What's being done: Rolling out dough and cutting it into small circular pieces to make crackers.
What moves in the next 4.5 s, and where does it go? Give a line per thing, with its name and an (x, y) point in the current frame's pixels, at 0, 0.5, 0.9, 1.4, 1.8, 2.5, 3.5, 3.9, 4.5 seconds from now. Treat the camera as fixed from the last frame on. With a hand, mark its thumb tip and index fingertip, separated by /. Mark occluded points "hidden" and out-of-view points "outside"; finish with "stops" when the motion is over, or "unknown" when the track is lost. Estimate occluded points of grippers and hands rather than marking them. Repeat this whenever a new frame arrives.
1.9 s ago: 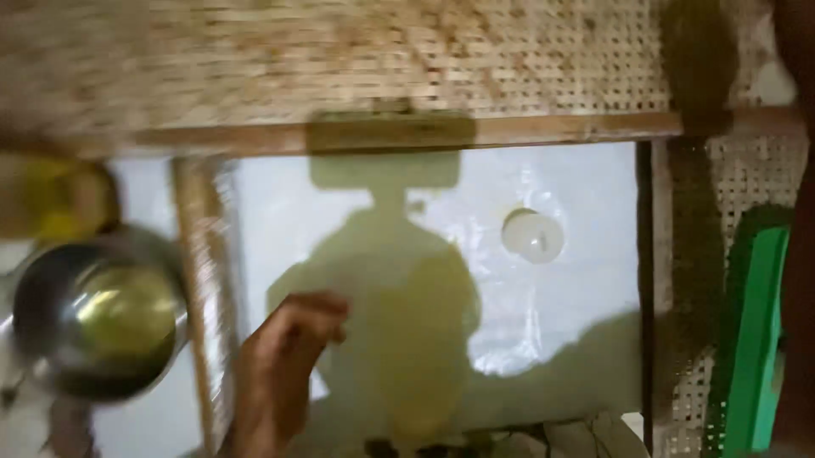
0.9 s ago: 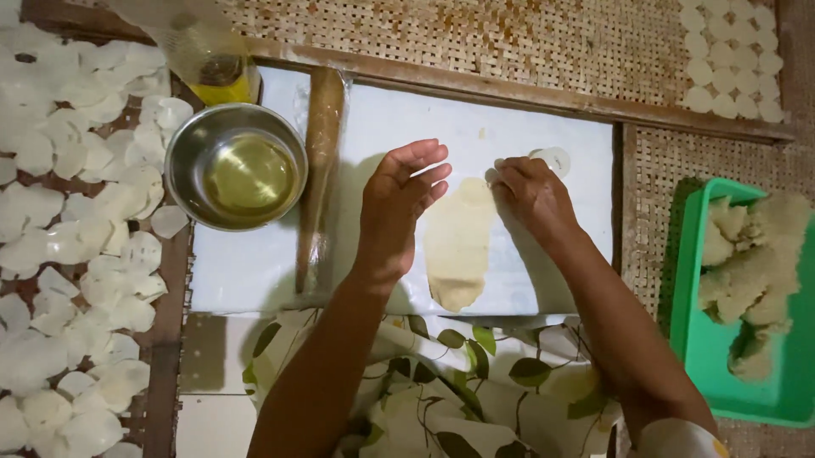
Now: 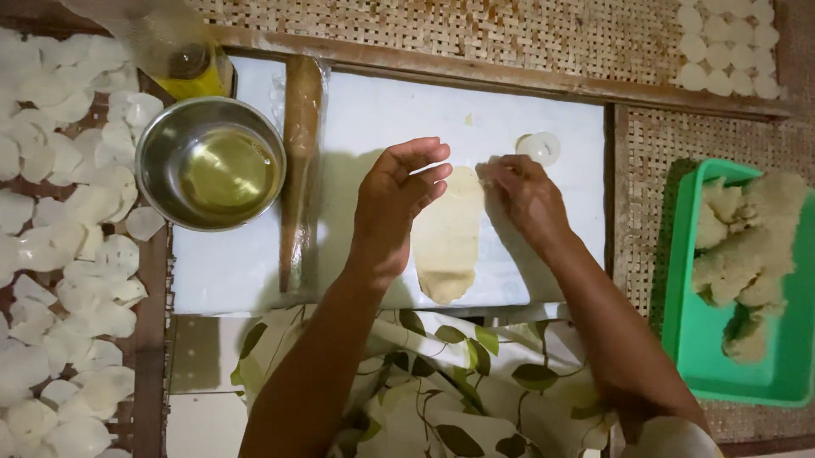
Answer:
small round dough disc: (462, 181) (462, 181) (462, 181) (462, 181) (462, 181) (462, 181) (462, 181) (482, 179) (527, 155)
left hand: (442, 170)/(435, 143) (439, 168)/(430, 138) (434, 175)/(427, 136) (433, 175)/(425, 134) (432, 178)/(424, 135) (435, 175)/(427, 136) (445, 185)/(438, 144) (442, 185)/(433, 145) (427, 194)/(426, 157)
right hand: (498, 184)/(486, 172) (506, 221)/(500, 218) (522, 201)/(516, 197) (473, 195)/(474, 184) (466, 192)/(474, 182) (467, 191)/(475, 177) (476, 190)/(484, 187) (492, 176)/(485, 174) (541, 145)/(531, 144)

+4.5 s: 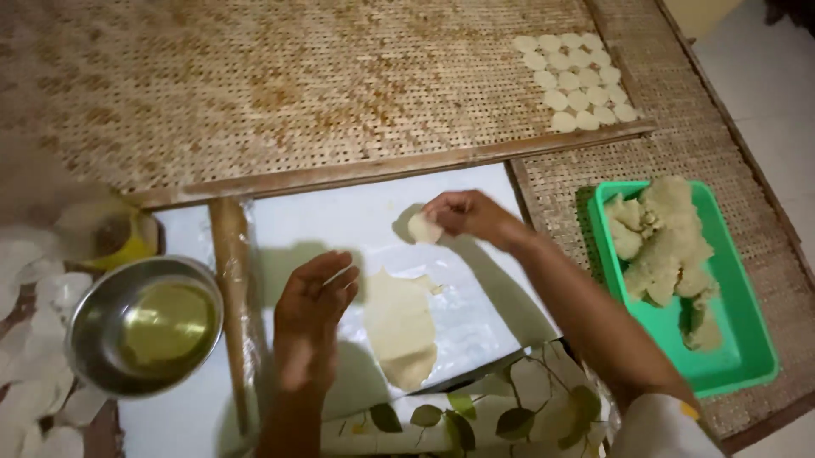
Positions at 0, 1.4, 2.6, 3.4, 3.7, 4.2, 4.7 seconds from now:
small round dough disc: (425, 228) (542, 115) (533, 114) (537, 117) stops
left hand: (343, 294)/(335, 261) (331, 300)/(323, 271) (334, 303)/(326, 275) (334, 304)/(327, 273) (335, 303)/(329, 274) (338, 303)/(329, 275) (329, 261)/(321, 257)
right hand: (434, 216)/(428, 216) (565, 112)/(556, 108) (550, 115)/(550, 110) (549, 113)/(555, 106) (547, 113)/(558, 108) (552, 124)/(564, 110) (533, 128)/(545, 131)

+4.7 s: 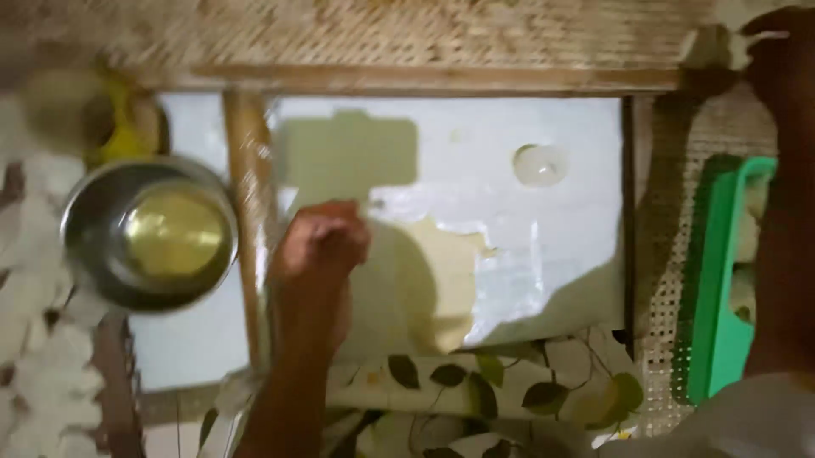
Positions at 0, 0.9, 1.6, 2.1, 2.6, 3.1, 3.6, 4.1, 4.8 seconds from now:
small translucent plastic round cutter: (540, 164) (512, 180) (391, 263) (410, 261) (427, 257) (467, 283) (455, 283) (456, 266) (502, 228)
left hand: (357, 229)/(347, 222) (318, 233)/(302, 206) (322, 238)/(311, 207) (323, 260)/(301, 230) (331, 271)/(313, 235) (336, 267)/(319, 227) (341, 268)/(321, 233) (328, 259)/(305, 229) (332, 268)/(315, 229)
right hand: (636, 57)/(651, 64) (533, 186)/(515, 148) (439, 268)/(401, 235) (441, 269)/(420, 226) (458, 266)/(423, 224) (499, 292)/(468, 252) (485, 290)/(456, 254) (473, 280)/(455, 242) (529, 245)/(511, 181)

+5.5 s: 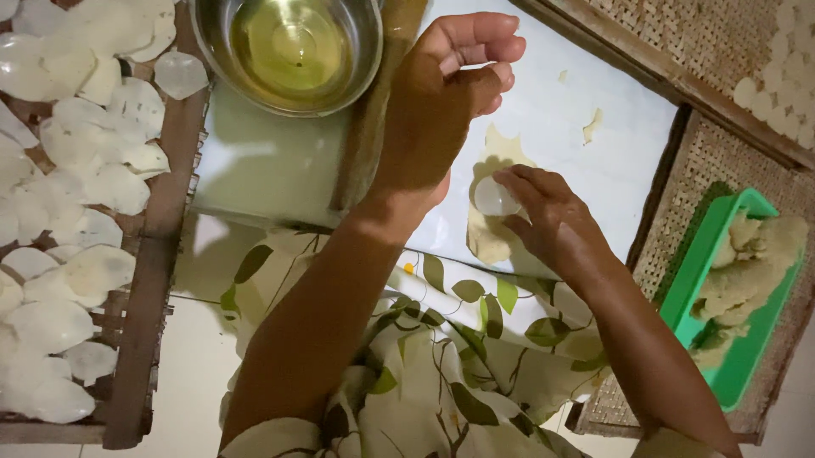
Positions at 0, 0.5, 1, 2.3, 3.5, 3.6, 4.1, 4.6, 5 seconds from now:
small translucent plastic round cutter: (497, 195) (492, 189) (492, 188) (685, 162) stops
small ragged dough scrap: (592, 125) (592, 125) (592, 125) (578, 82) hidden hidden hidden (552, 171) (553, 175)
left hand: (501, 80)/(507, 36) (506, 77)/(511, 30) (503, 86)/(513, 30) (484, 129)/(487, 126) (457, 140)/(474, 132) (456, 140)/(473, 134) stops
right hand: (508, 227)/(500, 175) (508, 218)/(500, 172) (504, 218)/(496, 173) (597, 87)/(595, 73) (547, 138)/(538, 127) (538, 142)/(531, 135) (550, 145)/(551, 137) (589, 170)/(591, 159) (571, 184)/(555, 162)

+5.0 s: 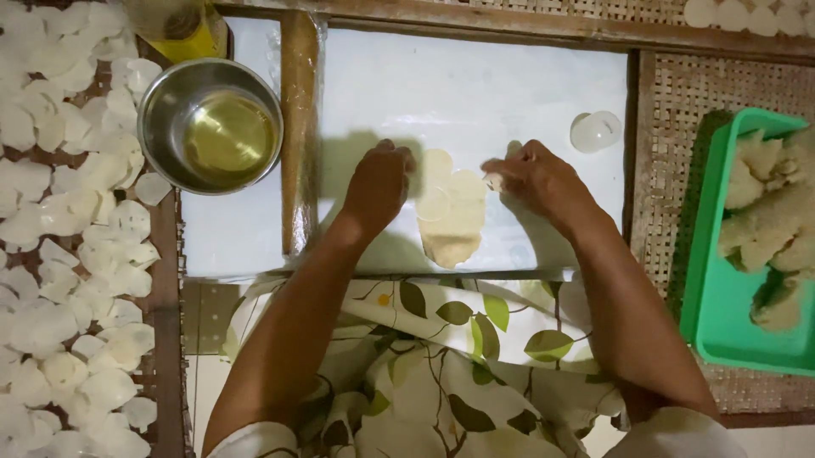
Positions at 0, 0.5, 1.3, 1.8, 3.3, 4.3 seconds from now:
small ragged dough scrap: (493, 181) (499, 233) (501, 218) (497, 222) (524, 210) (524, 210)
left hand: (398, 178)/(407, 172) (397, 173)/(404, 172) (414, 193)/(410, 188) (451, 208)/(461, 192) (382, 178)/(385, 156) (386, 163)/(385, 152)
right hand: (510, 184)/(485, 170) (521, 228)/(507, 231) (522, 211)/(515, 210) (514, 223)/(506, 222) (522, 164)/(516, 161) (444, 167)/(441, 158)

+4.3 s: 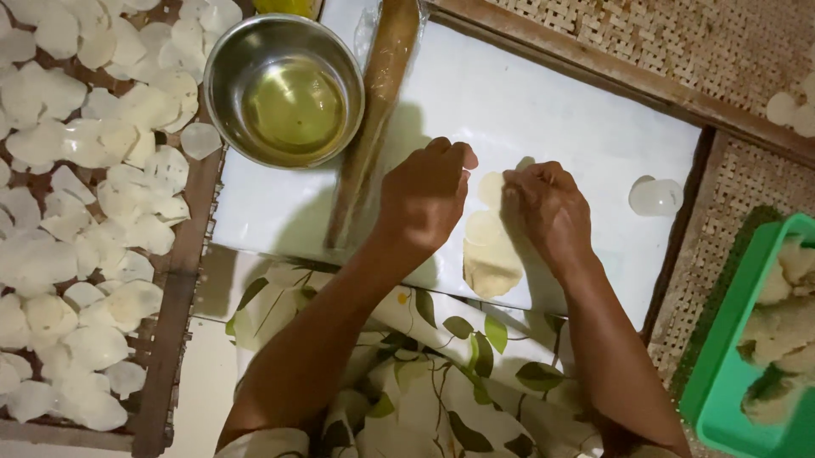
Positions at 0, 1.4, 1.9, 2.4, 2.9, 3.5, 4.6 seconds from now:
small round dough disc: (493, 188) hidden (543, 217) (563, 213) (800, 123) outside outside
left hand: (463, 174)/(468, 163) (487, 197)/(488, 152) (549, 231)/(572, 186) (578, 221)/(586, 201) (527, 208)/(549, 174) (502, 209)/(531, 177) (488, 221)/(516, 192)
right hand: (511, 190)/(509, 181) (517, 242)/(510, 227) (593, 216)/(558, 210) (584, 222)/(579, 205) outside/(805, 114) outside outside

